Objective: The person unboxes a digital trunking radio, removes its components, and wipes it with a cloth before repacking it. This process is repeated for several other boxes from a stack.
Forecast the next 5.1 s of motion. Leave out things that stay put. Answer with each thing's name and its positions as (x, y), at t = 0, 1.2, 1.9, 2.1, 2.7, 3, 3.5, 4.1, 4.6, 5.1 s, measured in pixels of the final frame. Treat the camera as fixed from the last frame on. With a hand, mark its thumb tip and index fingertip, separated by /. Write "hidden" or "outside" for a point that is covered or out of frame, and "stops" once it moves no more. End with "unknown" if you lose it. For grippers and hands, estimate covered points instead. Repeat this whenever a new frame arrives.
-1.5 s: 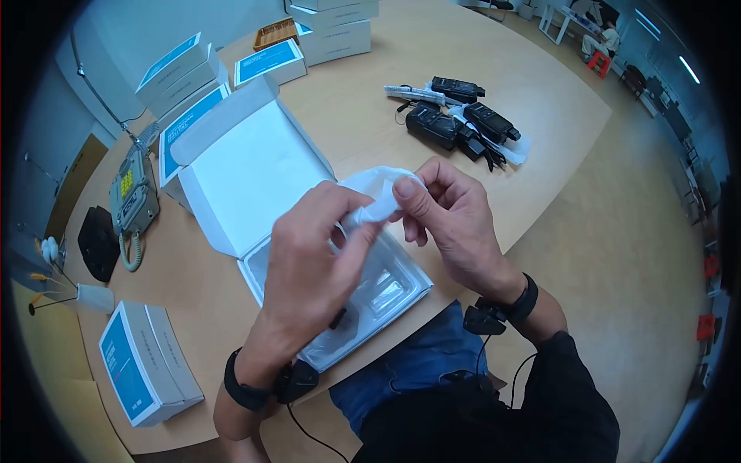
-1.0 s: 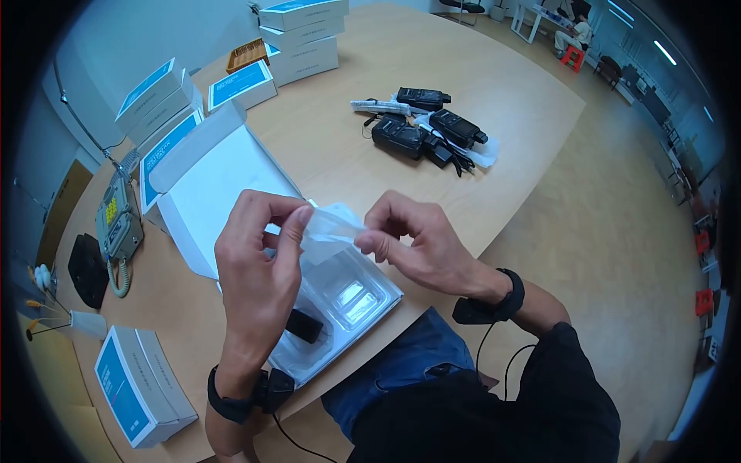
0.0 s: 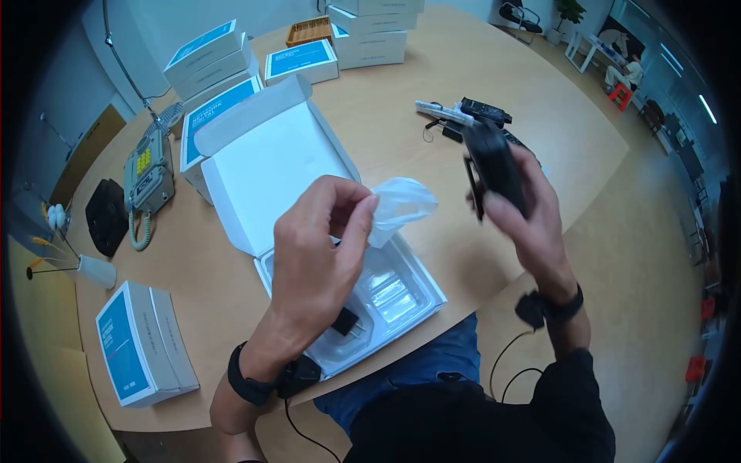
translucent white plastic bag: (398, 208) (411, 248) (383, 248) (380, 238) (381, 286) (368, 284) (375, 279) (330, 303) (345, 277) (361, 295)
black handheld radio: (494, 171) (459, 301) (450, 280) (459, 277) (365, 199) (349, 185) (350, 196) (339, 208) (351, 211) (359, 210)
left hand: (369, 205)/(360, 203) (407, 285)/(424, 280) (427, 324)/(433, 305) (404, 308)/(433, 269) (420, 245)/(394, 193) (364, 234)/(365, 176) (404, 262)/(381, 167) (341, 284)/(370, 168) (386, 285)/(393, 195) (408, 267)/(382, 162)
right hand: (480, 202)/(486, 151) (435, 334)/(452, 262) (427, 304)/(441, 229) (430, 308)/(437, 239) (412, 113)/(399, 129) (392, 237)/(403, 219) (395, 196)/(385, 181) (383, 241)/(388, 225) (381, 228)/(375, 192) (363, 238)/(391, 203)

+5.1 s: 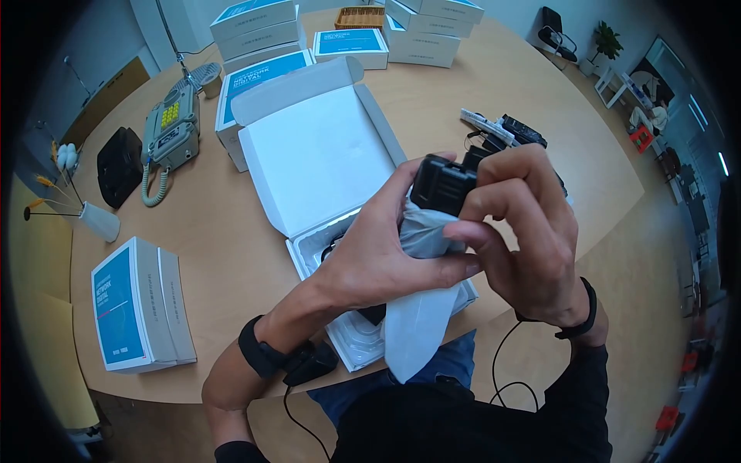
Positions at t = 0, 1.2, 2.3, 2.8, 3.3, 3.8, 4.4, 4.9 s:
translucent white plastic bag: (421, 289) (394, 251) (398, 239) (407, 237) (425, 192) (418, 202) (408, 183) (429, 253)
black handheld radio: (438, 206) (402, 197) (412, 207) (413, 212) (416, 218) (411, 208) (407, 187) (427, 251)
left hand: (469, 268)/(453, 164) (423, 178)/(452, 172) (450, 235)/(451, 185) (456, 251)/(450, 202) (452, 255)/(449, 218) (450, 229)/(415, 124) (437, 213)/(403, 141) (409, 353)/(393, 282)
right hand: (439, 235)/(474, 207) (496, 151)/(478, 119) (445, 205)/(459, 158) (442, 190)/(458, 180) (468, 113)/(478, 68) (449, 139)/(432, 163) (414, 222)/(413, 136) (427, 237)/(420, 200)

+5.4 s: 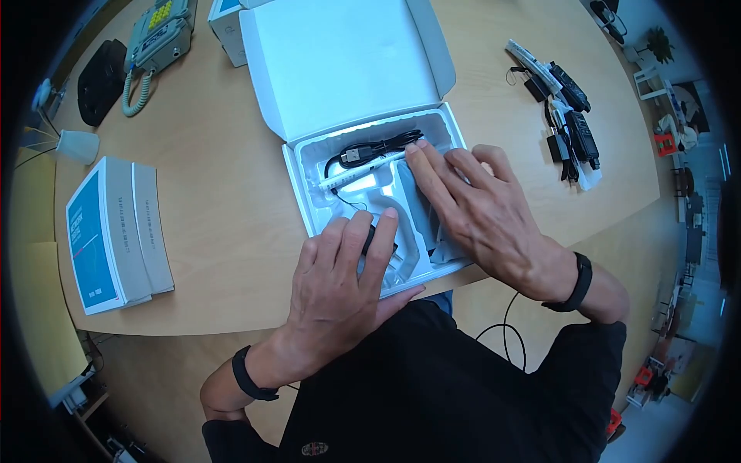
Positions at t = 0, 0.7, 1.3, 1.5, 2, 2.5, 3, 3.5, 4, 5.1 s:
translucent white plastic bag: (431, 214) (433, 195) (436, 187) (430, 192) (430, 193) (434, 195) (461, 211) stops
black handheld radio: (432, 214) (435, 197) (438, 189) (433, 195) (433, 196) (437, 198) (461, 213) stops
blue and white radio box: (366, 133) (366, 133) (366, 133) (366, 133) (366, 133) (366, 133) (366, 133) (382, 126) (402, 162) (407, 185)
left hand: (409, 289)/(392, 211) (425, 270)/(456, 241) (425, 268)/(444, 234) (427, 266)/(450, 232) (426, 264)/(454, 234) (427, 263)/(459, 237) (324, 229)/(293, 186) (298, 92)/(297, 138) (302, 189)/(301, 172) (262, 183)/(306, 160)
right hand: (444, 197)/(423, 151) (456, 192)/(451, 165) (458, 187)/(452, 153) (430, 200)/(418, 163) (440, 192)/(429, 160) (444, 186)/(433, 156) (512, 163)/(483, 152) (451, 56)/(436, 54) (489, 162)/(485, 126) (496, 181)/(488, 138)

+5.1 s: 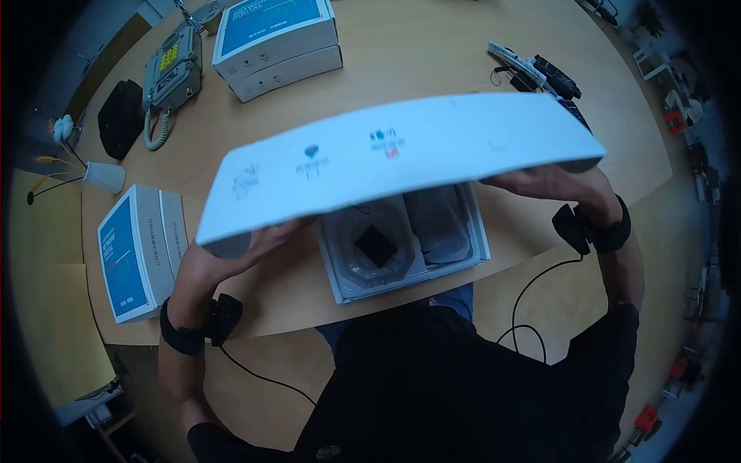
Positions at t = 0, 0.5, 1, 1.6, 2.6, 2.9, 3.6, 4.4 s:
blue and white radio box: (396, 191) (399, 225) (394, 226) (396, 246) (375, 172) (372, 165) (375, 157) (388, 226)
left hand: (270, 200)/(306, 178) (335, 266)/(315, 176) (378, 319)/(362, 253) (345, 314)/(350, 304) (278, 223)/(256, 135) (239, 192)/(246, 156) (268, 162)/(259, 117) (290, 251)/(290, 202)
right hand: (479, 177)/(467, 138) (482, 216)/(455, 152) (437, 295)/(452, 239) (453, 294)/(445, 291) (487, 160)/(485, 74) (507, 107)/(493, 99) (493, 109)/(477, 89) (480, 282)/(486, 152)

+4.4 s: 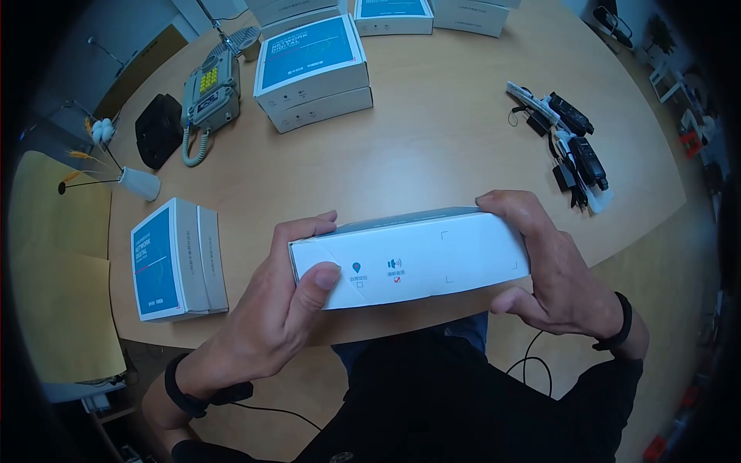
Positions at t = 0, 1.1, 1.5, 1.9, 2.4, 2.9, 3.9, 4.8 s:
blue and white radio box: (409, 258) (409, 223) (397, 216) (395, 211) (382, 201) (387, 214) (380, 201) (392, 224)
left hand: (329, 273)/(327, 232) (363, 212)/(349, 175) (335, 199)/(336, 168) (325, 194)/(331, 165) (314, 186)/(330, 168) (288, 197)/(345, 183) (300, 178)/(342, 178) (340, 243)/(345, 226)
right hand: (483, 308)/(491, 199) (465, 219)/(469, 174) (456, 175)/(435, 170) (472, 172)/(443, 163) (449, 192)/(431, 167) (460, 183)/(435, 182) (454, 211)/(444, 146) (454, 204)/(443, 186)

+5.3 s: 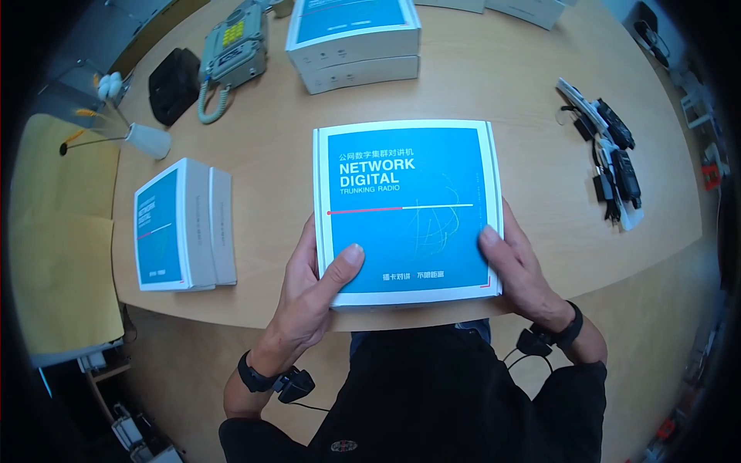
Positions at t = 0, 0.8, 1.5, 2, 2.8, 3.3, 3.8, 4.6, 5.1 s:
blue and white radio box: (408, 211) outside outside outside stops
blue and white radio box: (168, 227) (168, 227) (168, 227) (168, 227) (411, 198) (462, 181) (423, 168) (436, 164) (436, 164)
white molded plastic tray: hidden hidden hidden hidden hidden (474, 256) (440, 264) (451, 240) (453, 240)
wrapped antenna and black cable bundle: (579, 103) (579, 103) (579, 103) (579, 103) (579, 103) (579, 103) (579, 103) (577, 96) (582, 77)
left hand: (356, 247)/(345, 205) outside (270, 3)/(292, 31) (218, 138)/(177, 71) (349, 274)/(380, 256) (379, 31)/outside (339, 27)/outside (450, 293)/(473, 241) (453, 286)/(476, 231)
right hand: (482, 231)/(477, 181) outside outside outside (483, 221)/(476, 191) (501, 316)/(537, 258) (482, 330)/(496, 283) (582, 109)/(588, 91) (579, 86)/(578, 93)

